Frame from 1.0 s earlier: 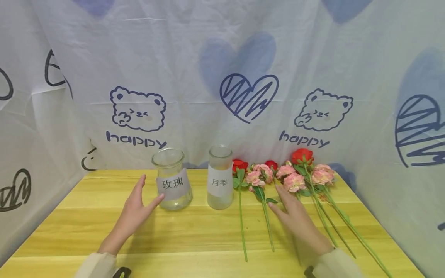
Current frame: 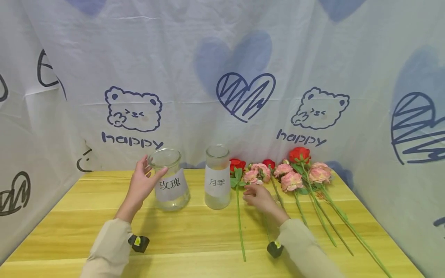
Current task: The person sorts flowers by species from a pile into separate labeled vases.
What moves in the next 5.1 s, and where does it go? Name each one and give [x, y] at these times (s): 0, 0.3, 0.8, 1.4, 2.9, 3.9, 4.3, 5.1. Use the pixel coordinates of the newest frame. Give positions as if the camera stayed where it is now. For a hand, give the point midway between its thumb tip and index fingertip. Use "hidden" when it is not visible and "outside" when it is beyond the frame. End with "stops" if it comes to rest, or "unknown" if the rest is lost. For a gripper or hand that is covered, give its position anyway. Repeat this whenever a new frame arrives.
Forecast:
red rose with green leaves: [238, 199] [238, 199] [238, 199] [241, 193] [274, 159] [270, 139] [263, 130] [244, 126]
right hand: [242, 189] [239, 190] [235, 194] [240, 189] [268, 159] [264, 138] [259, 129] [238, 125]

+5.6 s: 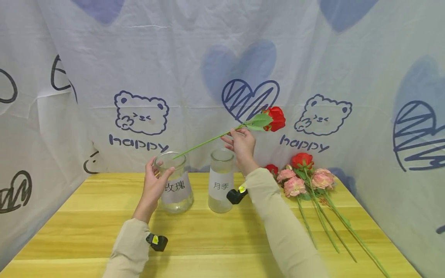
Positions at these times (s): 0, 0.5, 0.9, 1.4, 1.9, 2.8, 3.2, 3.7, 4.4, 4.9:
red rose with green leaves: [235, 130] [227, 129] [215, 123] [187, 124] [174, 133] [173, 150] stops
right hand: [230, 130] [222, 129] [210, 124] [186, 127] [175, 131] [182, 134] [195, 125] [221, 122] [250, 139] [265, 158]

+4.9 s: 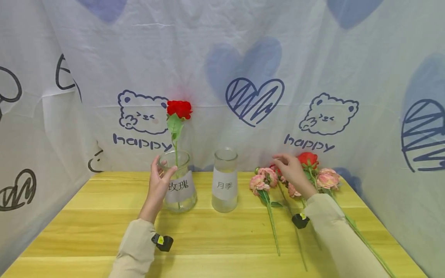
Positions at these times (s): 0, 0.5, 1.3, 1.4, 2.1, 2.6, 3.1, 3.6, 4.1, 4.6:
small red rosebud with dark stem: [288, 207] [288, 207] [288, 207] [288, 207] [285, 207] [285, 202] [284, 193] [284, 183] [288, 182] [292, 179]
right hand: [269, 158] [279, 178] [281, 197] [281, 198] [278, 200] [280, 194] [277, 185] [277, 178] [283, 172] [286, 174]

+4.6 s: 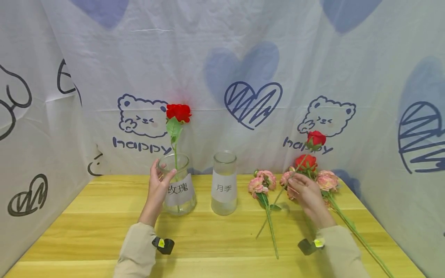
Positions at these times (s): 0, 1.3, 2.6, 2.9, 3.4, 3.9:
small red rosebud with dark stem: [290, 181] [287, 165] [265, 140] [254, 139] [241, 136] [233, 134]
right hand: [284, 176] [281, 161] [260, 139] [250, 137] [235, 136] [227, 134]

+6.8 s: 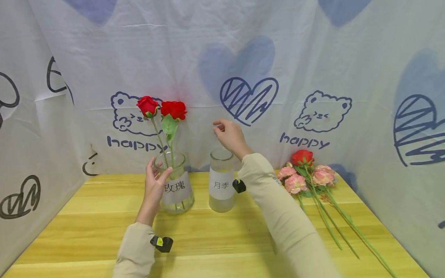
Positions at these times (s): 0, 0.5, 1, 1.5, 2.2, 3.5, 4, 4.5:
large red rose with light green stem: [315, 196] [315, 196] [315, 196] [315, 196] [315, 196] [311, 196] [312, 188] [311, 178]
right hand: [213, 126] [238, 132] [260, 143] [286, 151] [304, 172] [306, 191] [306, 186] [303, 177]

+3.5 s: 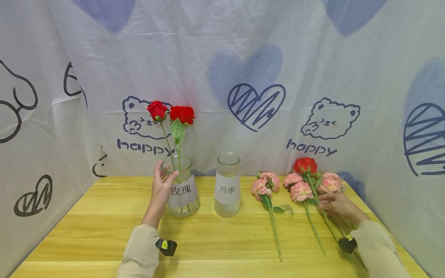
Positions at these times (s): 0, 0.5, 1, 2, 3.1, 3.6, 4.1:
large red rose with light green stem: [318, 202] [319, 195] [318, 185] [311, 177] [288, 154] [276, 138] [254, 136]
right hand: [313, 198] [312, 192] [310, 183] [300, 175] [282, 152] [269, 137] [250, 134]

